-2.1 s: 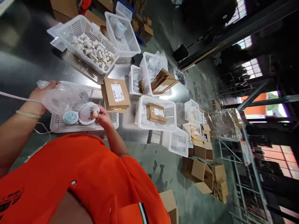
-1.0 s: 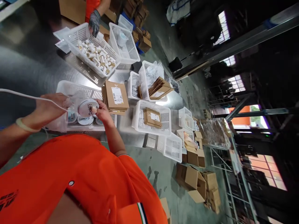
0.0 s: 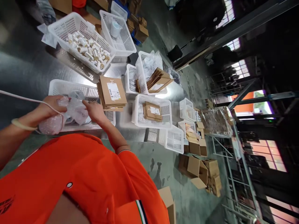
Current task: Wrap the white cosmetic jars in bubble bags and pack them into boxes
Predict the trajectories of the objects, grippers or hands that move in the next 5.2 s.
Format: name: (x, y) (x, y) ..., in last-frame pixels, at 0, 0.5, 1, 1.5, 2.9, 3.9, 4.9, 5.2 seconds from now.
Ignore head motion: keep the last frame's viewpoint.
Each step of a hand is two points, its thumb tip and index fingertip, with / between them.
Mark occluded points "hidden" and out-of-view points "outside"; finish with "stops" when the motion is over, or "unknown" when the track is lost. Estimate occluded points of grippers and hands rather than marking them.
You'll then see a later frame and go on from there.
white cosmetic jar: (79, 112) (77, 98) (77, 98) hidden hidden hidden hidden hidden
white cosmetic jar: (66, 117) (65, 117) (64, 119) (76, 108) (74, 106) hidden hidden hidden
white cosmetic jar: hidden hidden hidden (66, 118) (66, 118) (66, 116) (87, 109) (75, 109)
clear bubble bag: (76, 108) (72, 98) (72, 98) hidden hidden hidden hidden hidden
clear bubble bag: hidden (59, 97) (20, 87) (58, 102) (69, 105) hidden hidden hidden
clear bubble bag: hidden hidden hidden hidden hidden (52, 96) (58, 103) (66, 99)
left hand: (66, 107)/(68, 100) (60, 84)/(52, 89) (16, 70)/(22, 76) (63, 101)/(61, 81) (59, 100)/(61, 98) (47, 92)/(50, 82) (55, 79)/(54, 84) (58, 80)/(49, 82)
right hand: (86, 107)/(82, 103) (65, 114)/(72, 115) (65, 123)/(65, 114) (75, 105)/(76, 100) (80, 113)/(80, 108) (67, 120)/(71, 117) (84, 113)/(85, 107) (80, 112)/(82, 106)

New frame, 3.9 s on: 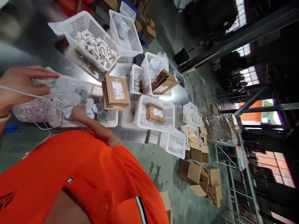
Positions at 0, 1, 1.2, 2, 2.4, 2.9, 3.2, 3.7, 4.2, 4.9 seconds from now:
white cosmetic jar: (70, 112) (91, 106) (80, 105) (91, 104) (89, 101) (90, 100) (95, 98) (83, 99) (86, 98) hidden
clear bubble bag: (58, 90) (64, 98) (71, 95) (67, 92) (75, 98) (76, 99) (78, 100) (82, 100) (85, 98) hidden
left hand: (54, 86)/(57, 77) (62, 74)/(60, 80) (65, 75)/(56, 77) (65, 90)/(58, 86) (73, 98)/(66, 85) (74, 99)/(69, 91) (74, 104)/(75, 99) (75, 103)/(80, 94) (79, 98)/(82, 97) (84, 93)/(84, 90)
right hand: (70, 116)/(74, 114) (88, 109)/(89, 104) (84, 109)/(86, 102) (91, 106)/(93, 99) (87, 102)/(89, 100) (87, 101)/(90, 101) (92, 100)/(96, 98) (87, 104)/(89, 101) (90, 103)/(93, 99) (88, 118)/(89, 119)

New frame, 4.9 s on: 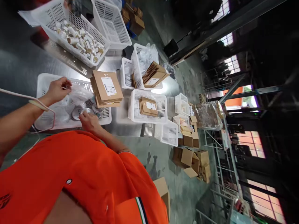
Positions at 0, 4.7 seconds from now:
left hand: (72, 91)/(71, 88) (27, 81)/(32, 74)
right hand: (80, 117)/(81, 118) (53, 87)/(67, 88)

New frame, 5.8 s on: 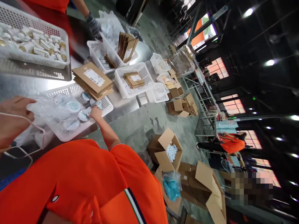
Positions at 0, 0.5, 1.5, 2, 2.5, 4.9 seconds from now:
white cosmetic jar: (90, 112) (52, 98) (70, 121) hidden hidden hidden
clear bubble bag: (47, 109) (55, 104) (62, 122) hidden hidden hidden
clear bubble bag: hidden hidden hidden (10, 108) (37, 115) hidden
left hand: (32, 113)/(36, 104) (42, 108)/(45, 98) (43, 120)/(48, 117) outside (26, 100)/(23, 86) outside
right hand: (88, 113)/(91, 108) (58, 102)/(61, 99) (72, 124)/(67, 118) (60, 116)/(58, 109) (50, 103)/(50, 98) (91, 109)/(94, 105)

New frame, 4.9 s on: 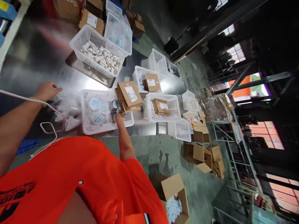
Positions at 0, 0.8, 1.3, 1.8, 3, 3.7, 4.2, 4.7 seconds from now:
white cosmetic jar: (117, 117) (99, 104) (100, 108) (103, 108) (98, 101) (95, 103) (95, 103) hidden
white cosmetic jar: hidden hidden hidden hidden hidden (122, 117) (109, 109) (100, 102)
clear bubble bag: (66, 101) (85, 88) (91, 95) (83, 80) (101, 103) (94, 104) (94, 104) hidden
clear bubble bag: hidden hidden hidden hidden hidden (69, 108) (68, 107) (90, 102)
left hand: (63, 91)/(58, 90) (84, 95)/(77, 89) (88, 89)/(84, 92) (84, 87)/(80, 82) (102, 99)/(112, 93) (106, 119)/(109, 122) (69, 98)/(66, 97) (83, 94)/(77, 91)
right hand: (116, 116)/(119, 113) (104, 101)/(103, 104) (103, 104)/(104, 106) (105, 106)/(106, 106) (113, 115)/(115, 117) (122, 121)/(124, 118) (107, 111)/(112, 108) (100, 101)/(102, 100)

